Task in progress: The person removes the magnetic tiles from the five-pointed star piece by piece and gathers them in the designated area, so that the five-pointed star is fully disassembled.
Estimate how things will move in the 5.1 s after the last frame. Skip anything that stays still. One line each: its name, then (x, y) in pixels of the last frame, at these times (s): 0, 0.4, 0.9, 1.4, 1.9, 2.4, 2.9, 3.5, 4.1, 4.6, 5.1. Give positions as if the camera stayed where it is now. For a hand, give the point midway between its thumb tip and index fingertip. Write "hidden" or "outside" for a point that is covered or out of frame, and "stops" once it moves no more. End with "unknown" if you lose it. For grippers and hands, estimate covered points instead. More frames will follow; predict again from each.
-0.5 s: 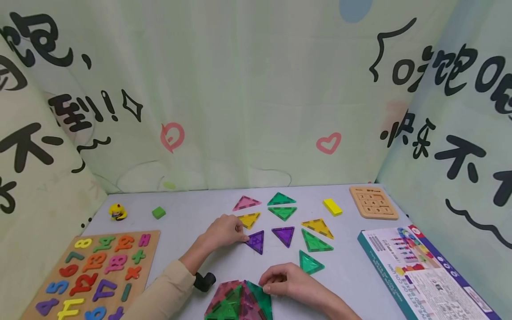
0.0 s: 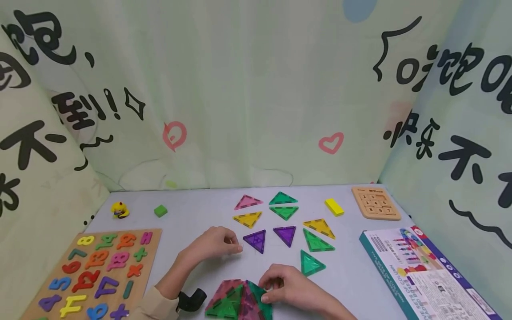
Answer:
teal triangular magnetic tile: (262, 300) (265, 301) (268, 301) (268, 299) (267, 298) (256, 257) (223, 214) (218, 209) stops
green triangular magnetic tile: (228, 305) (230, 301) (232, 295) (232, 295) (226, 298) stops
left hand: (248, 249) (259, 280) (266, 277) (266, 276) (270, 273) (252, 236) (218, 213) (210, 212) (216, 219) (264, 274) (264, 283)

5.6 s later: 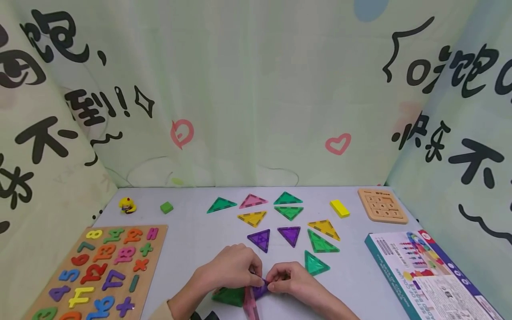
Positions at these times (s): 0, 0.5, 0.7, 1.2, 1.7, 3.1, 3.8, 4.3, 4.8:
purple triangular magnetic tile: (260, 290) (266, 286) (269, 277) (236, 233) (225, 223) stops
pink triangular magnetic tile: (250, 304) (250, 304) (250, 304) (250, 304) (250, 304) (258, 301) (269, 304) (268, 290) (258, 272)
green triangular magnetic tile: (230, 297) (230, 297) (230, 297) (230, 297) (230, 297) (234, 295) (243, 307) (247, 306) (243, 296)
pink triangular magnetic tile: (228, 281) (228, 281) (228, 281) (228, 281) (228, 281) (224, 289) (230, 301) (235, 299) (231, 288)
left hand: (268, 281) (275, 275) (275, 265) (241, 227) (229, 220) (262, 282) (270, 285) (269, 277) (258, 260)
right hand: (272, 280) (272, 278) (272, 276) (271, 278) (272, 279) (268, 294) stops

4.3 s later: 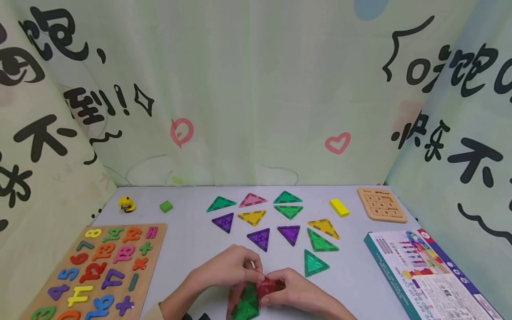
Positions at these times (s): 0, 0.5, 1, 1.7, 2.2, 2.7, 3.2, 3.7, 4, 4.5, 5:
pink triangular magnetic tile: (268, 289) (258, 271) (251, 255) (230, 248) (228, 252) stops
green triangular magnetic tile: (246, 305) (243, 295) (243, 295) (243, 295) (243, 295) (248, 298) (251, 296) (261, 277) (261, 271) (255, 263) (239, 242)
pink triangular magnetic tile: (234, 298) (231, 287) (231, 287) (231, 287) (230, 291) (235, 294) (236, 292) (242, 285) stops
left hand: (268, 276) (257, 259) (249, 245) (229, 241) (256, 272) (259, 273) (260, 267) (261, 258) (260, 254) (251, 245) (234, 230)
right hand: (268, 292) (268, 290) (265, 286) (265, 285) (263, 283) (258, 280) (258, 280) (258, 276) (259, 276) (256, 281) (257, 282)

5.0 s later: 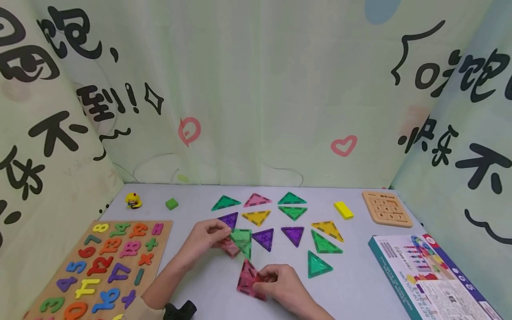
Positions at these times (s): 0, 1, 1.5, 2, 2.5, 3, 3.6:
green triangular magnetic tile: (243, 241) (198, 221) stops
pink triangular magnetic tile: (248, 281) (248, 280) (249, 281) (248, 280) (233, 266) (201, 241) (196, 245)
left hand: (238, 229) (198, 226) (255, 261) (257, 264) (240, 250) (204, 228) (194, 236)

